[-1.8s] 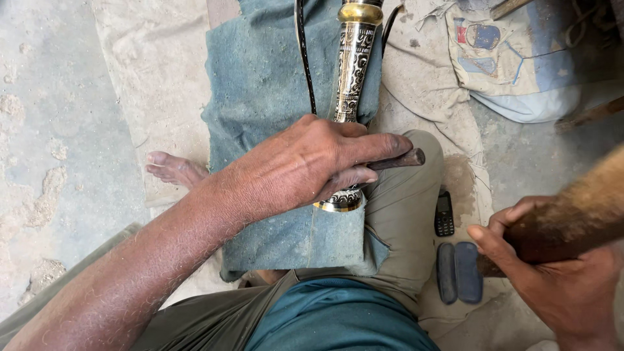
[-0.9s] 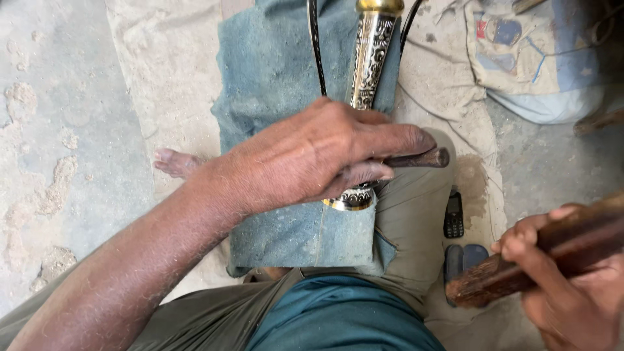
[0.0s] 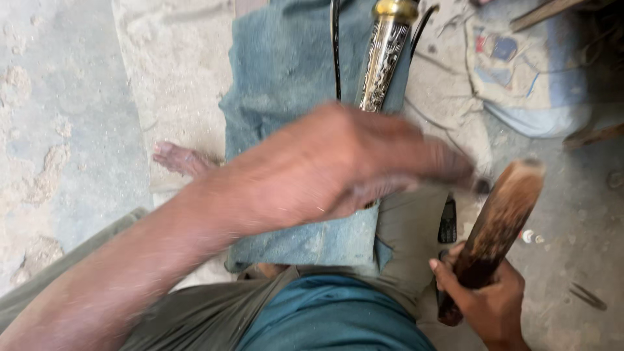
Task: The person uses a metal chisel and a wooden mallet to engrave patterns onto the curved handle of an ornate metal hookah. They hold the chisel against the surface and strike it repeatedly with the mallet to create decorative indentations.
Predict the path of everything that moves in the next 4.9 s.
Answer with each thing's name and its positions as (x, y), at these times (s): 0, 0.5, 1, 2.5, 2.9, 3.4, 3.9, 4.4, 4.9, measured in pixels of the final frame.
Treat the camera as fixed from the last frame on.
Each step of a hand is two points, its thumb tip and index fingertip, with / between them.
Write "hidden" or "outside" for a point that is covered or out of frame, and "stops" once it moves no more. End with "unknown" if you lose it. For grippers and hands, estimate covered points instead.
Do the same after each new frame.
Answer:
metal chisel: (458, 178) (364, 122) (370, 130) (408, 149) (404, 149) (401, 146) (399, 142) (398, 143) (394, 142)
wooden mallet stick: (495, 234) (573, 183) (545, 100) (560, 170) (502, 176) (503, 170) (507, 164) (506, 161) (511, 157)
left hand: (406, 162)/(458, 160) (365, 150)/(361, 118) (367, 155)/(377, 114) (396, 172)/(422, 131) (392, 172)/(416, 131) (386, 168)/(406, 126) (387, 169)/(413, 121) (389, 166)/(414, 117) (382, 165)/(404, 117)
right hand: (439, 263)/(450, 252) (507, 232)/(526, 208) (552, 184)/(556, 171) (526, 212)/(546, 189) (532, 218)/(537, 180) (521, 201)/(535, 180) (528, 188)/(537, 167) (527, 180)/(532, 176) (536, 173)/(544, 175)

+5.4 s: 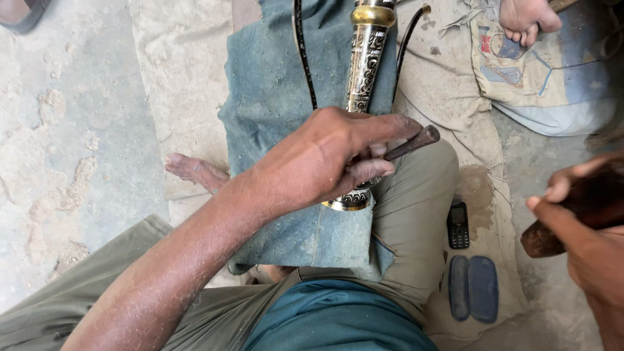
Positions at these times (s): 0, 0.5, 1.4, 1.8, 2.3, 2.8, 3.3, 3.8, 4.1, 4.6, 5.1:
metal chisel: (406, 147) (413, 151) (412, 150) (406, 146) (405, 149) (404, 147) (402, 147) (403, 146) (399, 144) (397, 130) (392, 122)
wooden mallet stick: (590, 200) (503, 175) (567, 147) (495, 159) (574, 196) (520, 157) (497, 166) (504, 161) (579, 126) (554, 137) (582, 153)
left hand: (395, 169)/(415, 127) (397, 174)/(429, 135) (394, 175)/(433, 133) (393, 169)/(419, 129) (389, 170)/(420, 130) (394, 168)/(418, 129) (390, 166)/(414, 123) (390, 165)/(414, 123) (388, 164)/(409, 124) (386, 153)/(399, 117) (385, 150)/(396, 105)
right hand: (537, 203)/(566, 183) (511, 213)/(524, 190) (502, 205)/(514, 181) (503, 212)/(507, 187) (523, 193)/(556, 167) (509, 206)/(518, 186) (518, 206)/(519, 195) (528, 196)/(527, 176) (525, 185)/(538, 168) (494, 198)/(506, 175) (532, 156)/(563, 124)

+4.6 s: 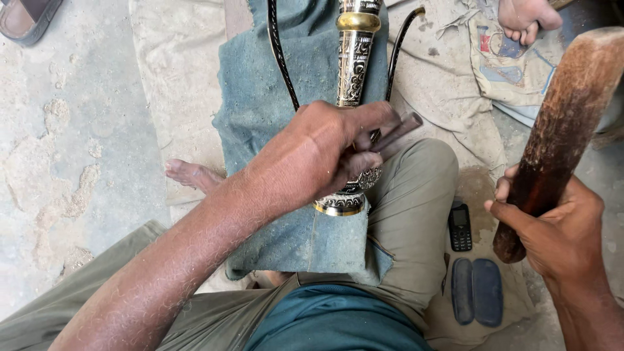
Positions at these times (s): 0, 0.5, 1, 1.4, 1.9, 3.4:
metal chisel: (392, 137) (386, 129) (383, 127) (383, 123) (399, 143) (391, 128)
wooden mallet stick: (558, 141) (585, 158) (582, 107) (560, 147) (564, 206) (581, 138)
left hand: (381, 160)/(393, 124) (380, 157)/(390, 112) (375, 154)/(382, 122) (381, 151)/(397, 106) (379, 163)/(409, 121) (376, 154)/(401, 102)
right hand: (497, 204)/(509, 180) (533, 161)/(565, 128) (518, 164)/(534, 138) (508, 177)/(530, 148) (488, 220)/(509, 191) (515, 195)/(526, 185)

